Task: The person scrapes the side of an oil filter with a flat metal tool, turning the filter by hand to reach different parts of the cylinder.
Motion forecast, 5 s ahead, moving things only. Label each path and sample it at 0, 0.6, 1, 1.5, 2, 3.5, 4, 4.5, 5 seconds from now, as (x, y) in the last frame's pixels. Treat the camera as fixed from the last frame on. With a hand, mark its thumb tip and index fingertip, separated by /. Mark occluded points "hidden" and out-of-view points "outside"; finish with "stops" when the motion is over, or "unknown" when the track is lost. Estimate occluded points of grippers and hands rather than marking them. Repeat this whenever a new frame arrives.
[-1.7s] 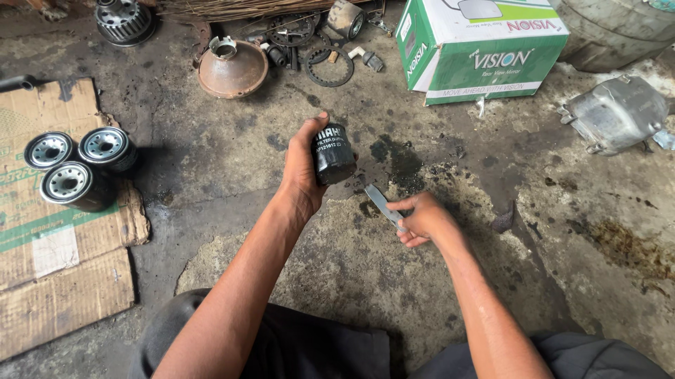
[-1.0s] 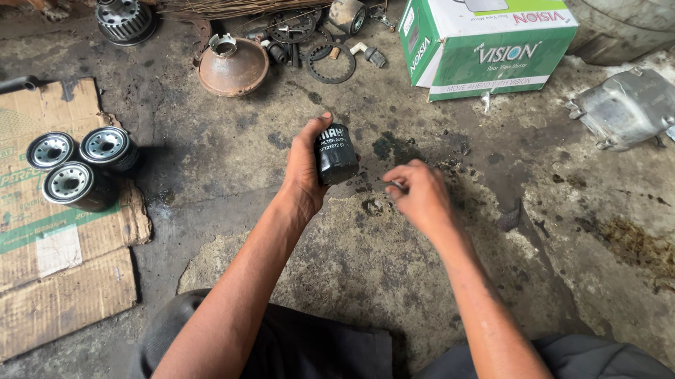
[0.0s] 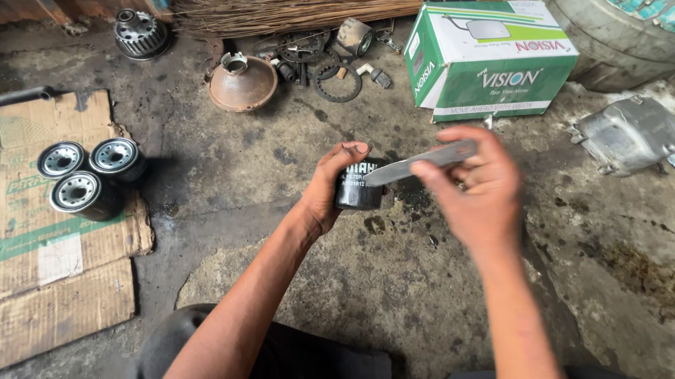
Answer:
black oil filter: (359, 184) (364, 191) (358, 182) (361, 189) (364, 192) (367, 200) (367, 201) (371, 204) (363, 195)
flat metal blade: (421, 163) (403, 168) (401, 174) (434, 171) (445, 164) (440, 166) (417, 169) (409, 158) (406, 167)
left hand: (360, 149)/(366, 149) (370, 151)/(372, 149) (360, 144)/(356, 151) (365, 153)/(366, 145) (373, 157)/(378, 152) (371, 167)/(378, 159) (372, 169)/(377, 162) (371, 172)/(382, 165) (362, 162)/(369, 157)
right hand: (419, 164)/(439, 132) (393, 176)/(440, 127) (380, 187)/(382, 176) (401, 189)/(400, 178) (407, 175)/(407, 163) (397, 180)/(397, 170) (387, 200)/(387, 185) (387, 186)/(385, 175) (381, 200)/(387, 189)

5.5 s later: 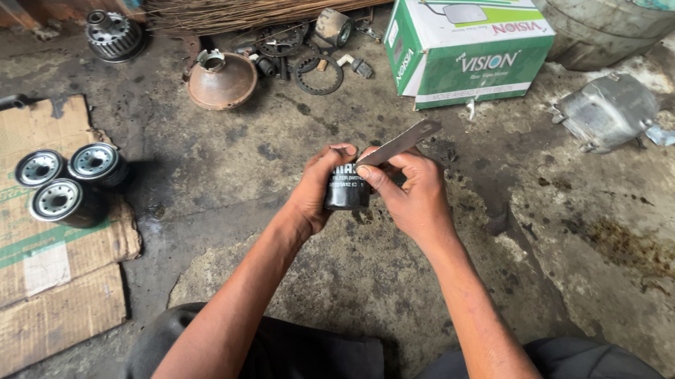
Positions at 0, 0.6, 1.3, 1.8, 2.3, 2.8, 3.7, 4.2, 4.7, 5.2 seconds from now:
black oil filter: (347, 186) (343, 184) (345, 187) (345, 185) (343, 174) (348, 180) (343, 182) (342, 180) (335, 169) (333, 171)
flat metal blade: (398, 144) (389, 145) (403, 138) (397, 137) (420, 132) (420, 134) (405, 141) (393, 146) (400, 174) (393, 184)
left hand: (345, 151)/(352, 149) (343, 148)/(348, 147) (347, 152)/(354, 152) (345, 151)/(351, 151) (344, 137)/(356, 153) (353, 144)/(362, 154) (350, 149)/(349, 156) (347, 146)/(346, 152) (326, 136)/(328, 142) (325, 141)/(333, 135)
right hand: (361, 171)/(365, 158) (356, 178)/(358, 172) (377, 163)/(377, 159) (373, 164)/(373, 162) (396, 150)/(392, 149) (392, 152)/(389, 150) (380, 168)/(379, 162) (373, 171)/(371, 170) (370, 176)/(373, 173) (368, 174)/(368, 173)

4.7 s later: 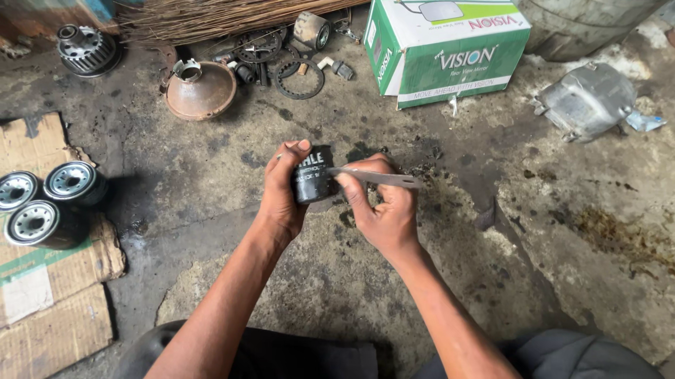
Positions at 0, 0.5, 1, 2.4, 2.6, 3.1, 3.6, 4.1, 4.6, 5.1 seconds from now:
black oil filter: (313, 175) (312, 177) (322, 184) (326, 192) stops
flat metal blade: (377, 178) (371, 187) (378, 153) (364, 162) (372, 145) (358, 164) (362, 154) (358, 161) stops
left hand: (301, 143)/(305, 148) (301, 148)/(309, 141) (321, 156)/(325, 149) (331, 152)/(341, 150) (327, 148)/(335, 148) (313, 143)/(335, 155) (312, 151)/(333, 155) (311, 156)/(330, 161) (315, 153)/(334, 153) (315, 158)/(328, 163)
right hand: (347, 182)/(350, 178) (346, 179)/(346, 178) (353, 182)/(347, 172) (346, 199)/(351, 197) (346, 181)/(347, 180) (341, 202)/(341, 197) (344, 180)/(345, 177) (341, 191)/(342, 182) (339, 183)/(342, 177) (339, 193)/(349, 201)

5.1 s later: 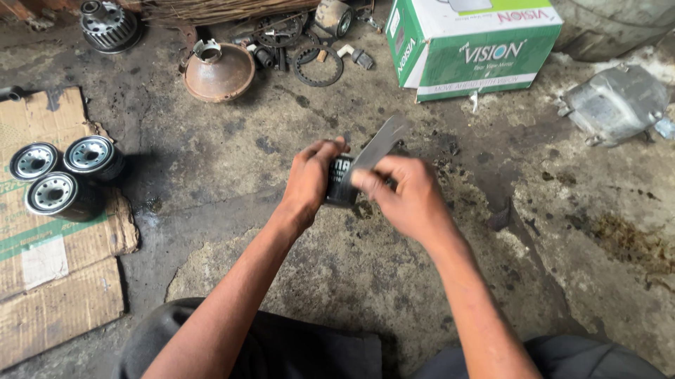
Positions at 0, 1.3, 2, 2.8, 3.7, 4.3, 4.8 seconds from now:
flat metal blade: (376, 149) (405, 134) (400, 134) (392, 149) (386, 144) (393, 131) (388, 140)
left hand: (334, 144)/(346, 151) (328, 134)/(347, 140) (345, 140)/(351, 141) (349, 145)/(353, 150) (338, 143)/(349, 143) (336, 139)/(346, 140) (335, 136)/(345, 141)
right hand: (357, 180)/(366, 189) (374, 158)/(372, 152) (375, 163)/(374, 157) (365, 179)/(360, 172) (365, 180)/(367, 177) (367, 159)/(367, 156) (363, 169)/(363, 166)

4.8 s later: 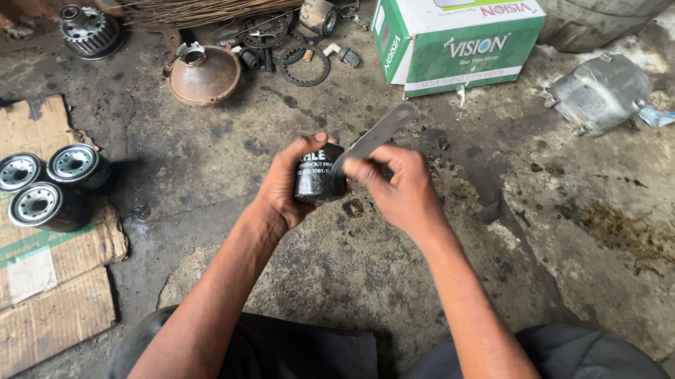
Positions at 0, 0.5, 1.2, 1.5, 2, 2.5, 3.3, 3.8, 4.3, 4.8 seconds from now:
black oil filter: (319, 174) (315, 173) (314, 170) (317, 161) (307, 161) (299, 156) (308, 155) (328, 173) stops
flat metal blade: (373, 138) (376, 139) (359, 148) (390, 122) (373, 134) (372, 144) (380, 140) (402, 127) (393, 145) (390, 143)
left hand: (320, 136)/(331, 141) (313, 135)/(327, 139) (313, 131)/(326, 139) (310, 126)/(323, 129) (297, 123)/(315, 130) (284, 116)/(302, 126) (292, 121)/(308, 128) (319, 124)/(336, 136) (313, 139)/(325, 136) (312, 140)/(323, 139)
right hand: (349, 168)/(350, 165) (356, 171)/(354, 165) (337, 186)/(336, 177) (359, 150)/(355, 150) (346, 164)/(344, 158) (340, 166)/(341, 171) (347, 161)/(345, 161) (366, 149)/(369, 147) (359, 154)/(357, 155) (355, 155)/(354, 157)

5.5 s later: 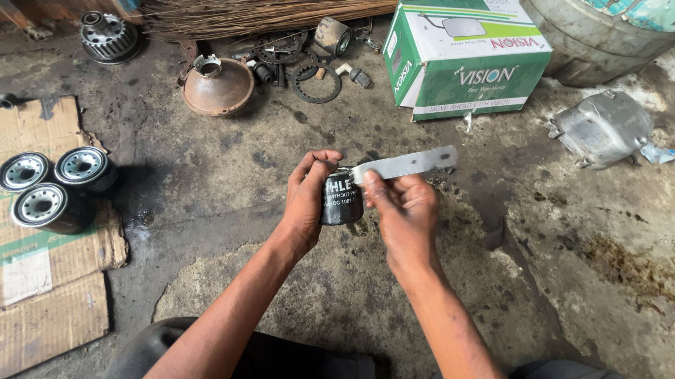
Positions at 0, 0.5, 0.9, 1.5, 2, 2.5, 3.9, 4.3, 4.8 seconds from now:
flat metal blade: (404, 165) (409, 163) (412, 161) (400, 166) (395, 175) (407, 176) (406, 156) (399, 159) (410, 155)
left hand: (330, 164)/(338, 156) (331, 162)/(337, 157) (331, 162)/(336, 156) (329, 162)/(333, 157) (329, 162)/(332, 157) (327, 163)/(329, 157) (350, 169)/(347, 169) (339, 164)/(348, 165) (342, 167)/(345, 167)

